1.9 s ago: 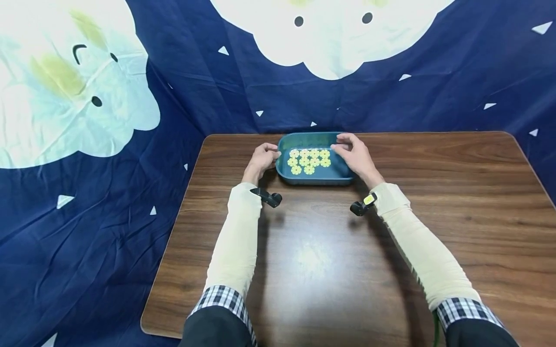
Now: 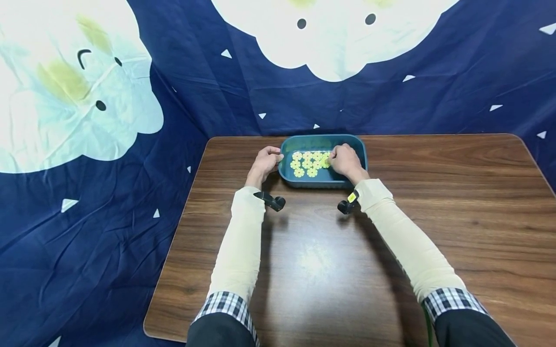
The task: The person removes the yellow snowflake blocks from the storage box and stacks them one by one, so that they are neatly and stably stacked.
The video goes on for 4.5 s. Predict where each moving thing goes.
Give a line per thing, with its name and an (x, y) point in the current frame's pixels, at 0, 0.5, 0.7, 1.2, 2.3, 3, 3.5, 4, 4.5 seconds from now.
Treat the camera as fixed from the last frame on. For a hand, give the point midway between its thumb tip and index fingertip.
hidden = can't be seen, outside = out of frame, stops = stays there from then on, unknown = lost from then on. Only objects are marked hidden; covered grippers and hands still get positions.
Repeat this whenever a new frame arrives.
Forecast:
yellow snowflake block: (327, 162) (327, 155) (328, 150) (337, 143) (371, 140) (384, 152) (388, 158) (389, 161) (389, 163)
right hand: (324, 161) (323, 152) (326, 148) (336, 140) (370, 139) (382, 151) (388, 157) stops

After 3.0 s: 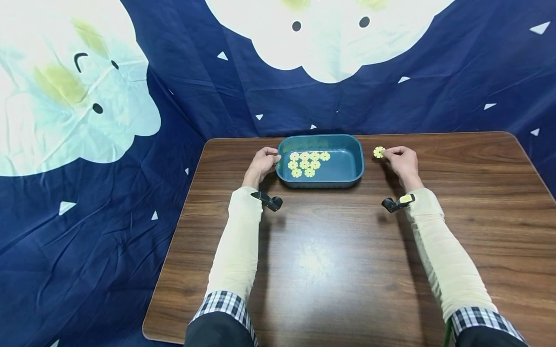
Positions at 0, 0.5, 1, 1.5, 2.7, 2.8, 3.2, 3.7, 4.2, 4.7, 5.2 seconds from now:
yellow snowflake block: (380, 152) (385, 158) (386, 161) (386, 163) hidden hidden (386, 163) stops
right hand: (378, 152) (385, 157) (387, 162) (387, 161) (357, 139) (352, 139) (335, 141) (325, 147) (321, 148) (319, 151) (318, 157)

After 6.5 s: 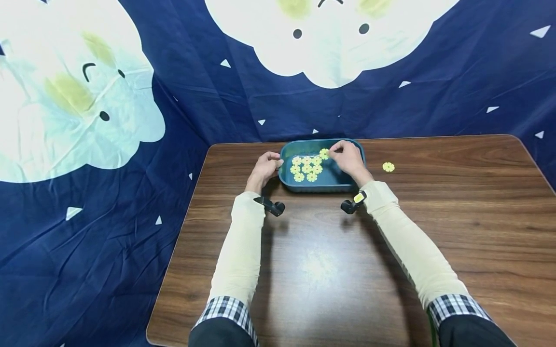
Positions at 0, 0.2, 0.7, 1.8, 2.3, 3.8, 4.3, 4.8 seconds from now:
yellow snowflake block: (325, 153) (327, 151) (336, 147) (360, 145) (369, 147) (391, 162) stops
right hand: (323, 152) (325, 149) (335, 145) (361, 144) (369, 146) (392, 161) stops

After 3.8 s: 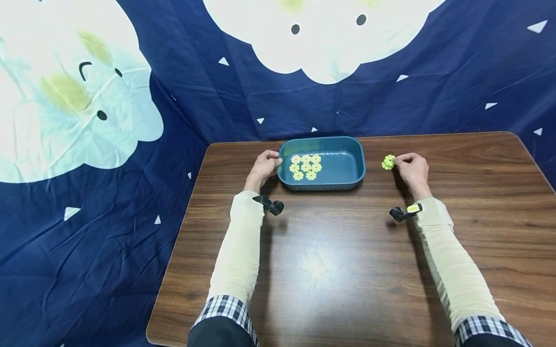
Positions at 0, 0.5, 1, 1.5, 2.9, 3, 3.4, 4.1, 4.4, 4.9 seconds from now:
right hand: (391, 159) (392, 161) (391, 162) (392, 161) (372, 142) (367, 141) (348, 142) (322, 152) (318, 155) (312, 157)

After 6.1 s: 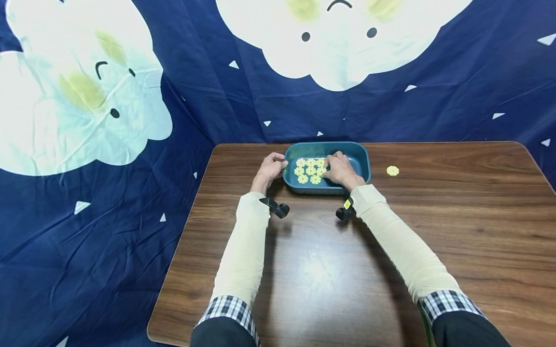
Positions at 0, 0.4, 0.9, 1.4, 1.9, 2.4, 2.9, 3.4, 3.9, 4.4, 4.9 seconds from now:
yellow snowflake block: (321, 172) (320, 170) (321, 166) (327, 160) (335, 156) (345, 153) (357, 153) (368, 153) (380, 156) (392, 161) (396, 167)
right hand: (317, 171) (319, 170) (319, 164) (325, 159) (332, 155) (344, 151) (355, 152) (368, 153) (381, 156) (391, 161) (397, 166)

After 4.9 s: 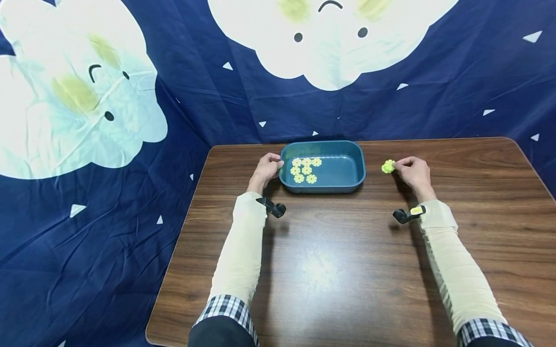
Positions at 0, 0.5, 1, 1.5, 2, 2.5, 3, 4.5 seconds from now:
right hand: (391, 164) (390, 165) (389, 163) (385, 164) (383, 168) (383, 167) (379, 154) (318, 161)

